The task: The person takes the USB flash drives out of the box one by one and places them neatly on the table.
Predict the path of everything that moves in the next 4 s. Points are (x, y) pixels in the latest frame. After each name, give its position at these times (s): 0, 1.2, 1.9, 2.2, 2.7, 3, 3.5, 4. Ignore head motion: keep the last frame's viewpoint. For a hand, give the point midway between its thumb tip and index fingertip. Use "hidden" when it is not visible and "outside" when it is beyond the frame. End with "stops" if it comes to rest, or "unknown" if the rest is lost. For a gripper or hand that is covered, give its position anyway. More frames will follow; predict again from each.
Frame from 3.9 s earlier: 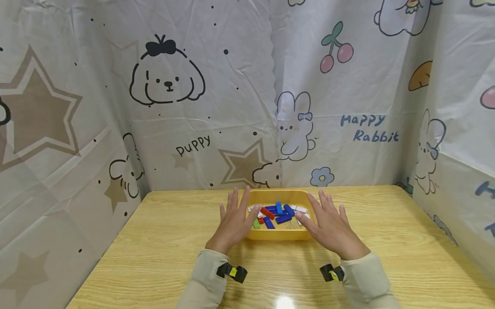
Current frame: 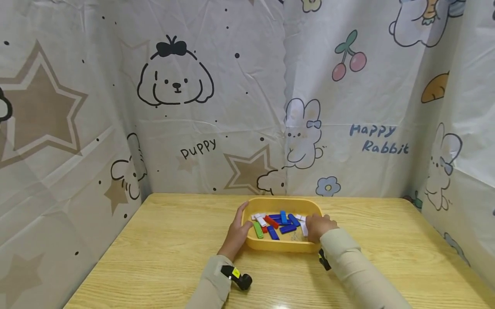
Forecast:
white rounded USB flash drive: hidden (307, 224) (307, 220) (306, 221) (300, 232) (292, 243) (286, 261) (283, 279)
right hand: (300, 229) (293, 225) (298, 216) (296, 219) (289, 232) (280, 244) (274, 261) (274, 279)

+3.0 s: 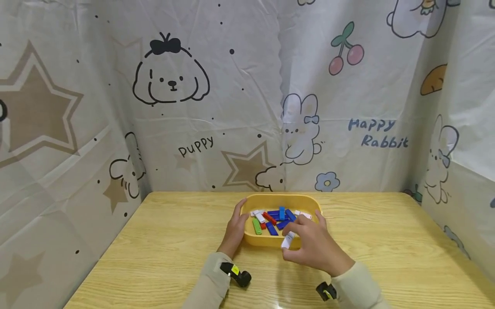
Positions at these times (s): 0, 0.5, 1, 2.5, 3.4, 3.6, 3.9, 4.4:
white rounded USB flash drive: (288, 239) (282, 257) (280, 275) (284, 278) stops
right hand: (278, 241) (272, 258) (272, 275) (275, 279) (274, 277) (273, 274) (271, 270) (268, 258)

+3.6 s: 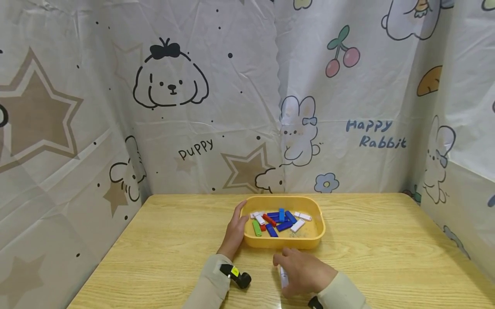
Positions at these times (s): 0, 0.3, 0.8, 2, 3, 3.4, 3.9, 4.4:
right hand: (274, 275) (271, 271) (267, 259) (283, 220) stops

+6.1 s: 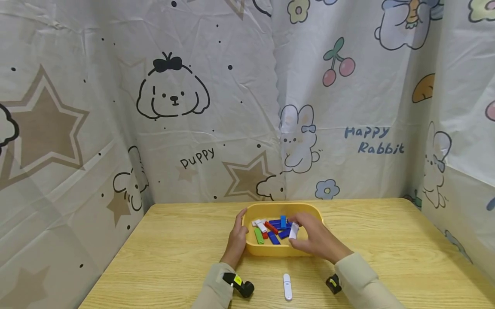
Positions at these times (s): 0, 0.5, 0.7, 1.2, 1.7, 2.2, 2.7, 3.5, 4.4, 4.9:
white rectangular USB flash drive: (294, 231) (298, 243) (300, 249) (304, 263) (304, 274) (303, 280) (302, 285) stops
right hand: (282, 228) (286, 241) (288, 248) (292, 263) (291, 274) (292, 281) (292, 287) (291, 286) (289, 282) (288, 282)

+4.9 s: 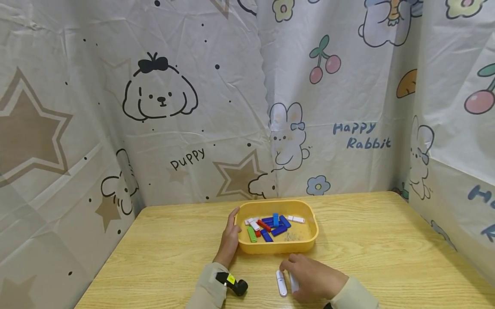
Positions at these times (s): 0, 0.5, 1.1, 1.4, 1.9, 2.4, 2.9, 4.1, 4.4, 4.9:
right hand: (281, 279) (280, 279) (280, 279) (280, 280) (277, 276) (273, 262) (269, 251) (271, 221) (272, 228) (269, 232)

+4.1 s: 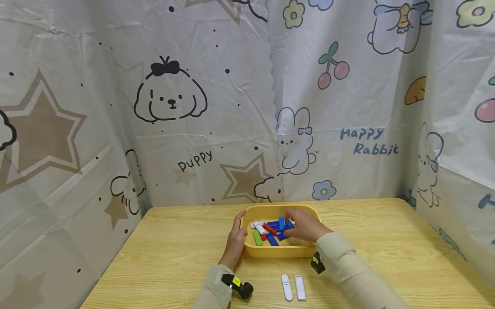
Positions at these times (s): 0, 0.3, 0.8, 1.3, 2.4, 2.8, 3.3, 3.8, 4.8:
dark blue USB flash drive: (282, 236) (282, 236) (284, 234) (284, 235) (286, 234) (286, 233) (288, 232) (294, 237) (312, 271)
right hand: (277, 224) (278, 231) (275, 235) (275, 236) (276, 236) (275, 234) (277, 233) (283, 239) (298, 273)

